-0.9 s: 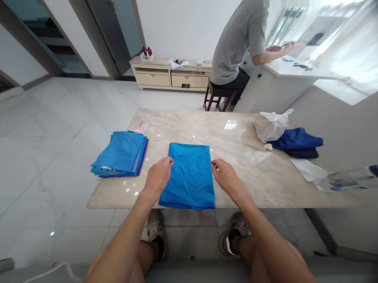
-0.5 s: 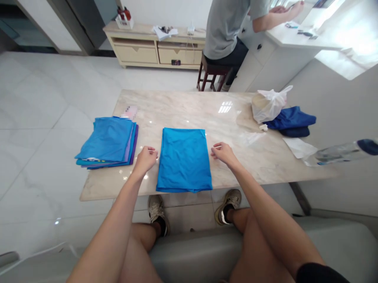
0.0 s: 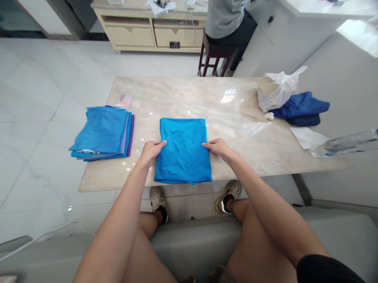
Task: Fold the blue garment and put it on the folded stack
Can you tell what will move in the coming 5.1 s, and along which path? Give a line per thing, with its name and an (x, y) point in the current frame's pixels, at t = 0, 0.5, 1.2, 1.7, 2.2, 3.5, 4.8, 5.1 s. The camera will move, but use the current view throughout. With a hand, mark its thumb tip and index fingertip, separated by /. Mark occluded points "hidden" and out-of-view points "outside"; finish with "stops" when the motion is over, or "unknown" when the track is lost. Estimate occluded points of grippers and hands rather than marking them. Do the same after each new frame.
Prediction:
bright blue garment: (183, 150) (190, 129) (191, 123) (192, 157) (192, 155) (193, 153) (196, 164) (196, 164)
left hand: (170, 141)/(165, 147) (161, 125)/(155, 125) (160, 133)/(155, 133) (175, 159)/(168, 164) (166, 143)/(164, 148) (174, 141)/(173, 137) (187, 151)/(187, 148) (185, 151)/(185, 154)
right hand: (200, 144)/(206, 149) (222, 121)/(221, 123) (228, 122)/(227, 124) (219, 154)/(220, 158) (212, 147)/(216, 147) (210, 140)/(210, 139) (201, 145)/(197, 147) (201, 145)/(198, 147)

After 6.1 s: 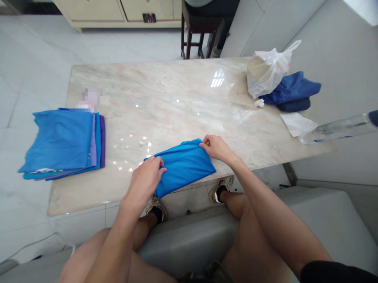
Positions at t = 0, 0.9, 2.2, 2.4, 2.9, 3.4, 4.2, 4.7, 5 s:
bright blue garment: (182, 167) (179, 167) (172, 169) (172, 169) (173, 168) (165, 160) (170, 165) (121, 215) (83, 175)
left hand: (164, 168)/(162, 168) (145, 162)/(143, 160) (138, 159)/(141, 161) (140, 159)/(142, 161) (161, 165)/(165, 165) (171, 154)/(171, 162) (138, 170)/(144, 156) (68, 249)/(84, 223) (46, 217)/(61, 199)
right hand: (201, 144)/(202, 147) (191, 156)/(202, 158) (184, 150)/(188, 154) (184, 150)/(187, 154) (182, 150)/(184, 151) (164, 178)/(152, 167) (198, 140)/(177, 144) (112, 178)/(122, 171) (20, 133)/(53, 128)

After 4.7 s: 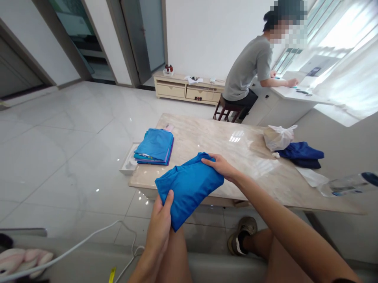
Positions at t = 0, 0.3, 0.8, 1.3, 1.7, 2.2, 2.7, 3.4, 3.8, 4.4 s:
bright blue garment: (190, 187) (171, 160) (153, 147) stops
left hand: (172, 187)/(171, 183) (158, 171)/(155, 170) (157, 206)/(160, 198) (173, 215)/(176, 213) (172, 211)/(173, 212) (181, 207)/(180, 210) (176, 205)/(176, 211) (175, 209)/(173, 211) (165, 210)/(169, 209) (180, 201)/(181, 200)
right hand: (200, 159)/(198, 160) (167, 132)/(171, 134) (166, 138)/(164, 132) (226, 174)/(227, 166) (226, 172)/(226, 166) (226, 172)/(226, 165) (226, 173)/(227, 166) (246, 240)/(238, 224) (293, 251)/(287, 250) (307, 239)/(291, 236)

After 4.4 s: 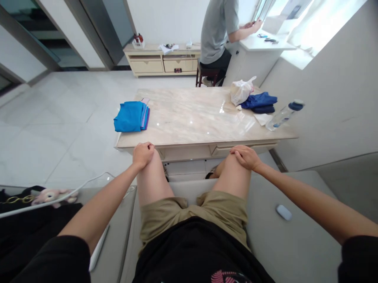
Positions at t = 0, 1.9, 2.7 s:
bright blue garment: (129, 116) (130, 115) (153, 90)
left hand: (151, 146)/(154, 148) (131, 113)/(128, 116) (141, 16)/(147, 23)
right hand: (236, 152)/(230, 154) (219, 150)/(219, 152) (212, 124)/(209, 121)

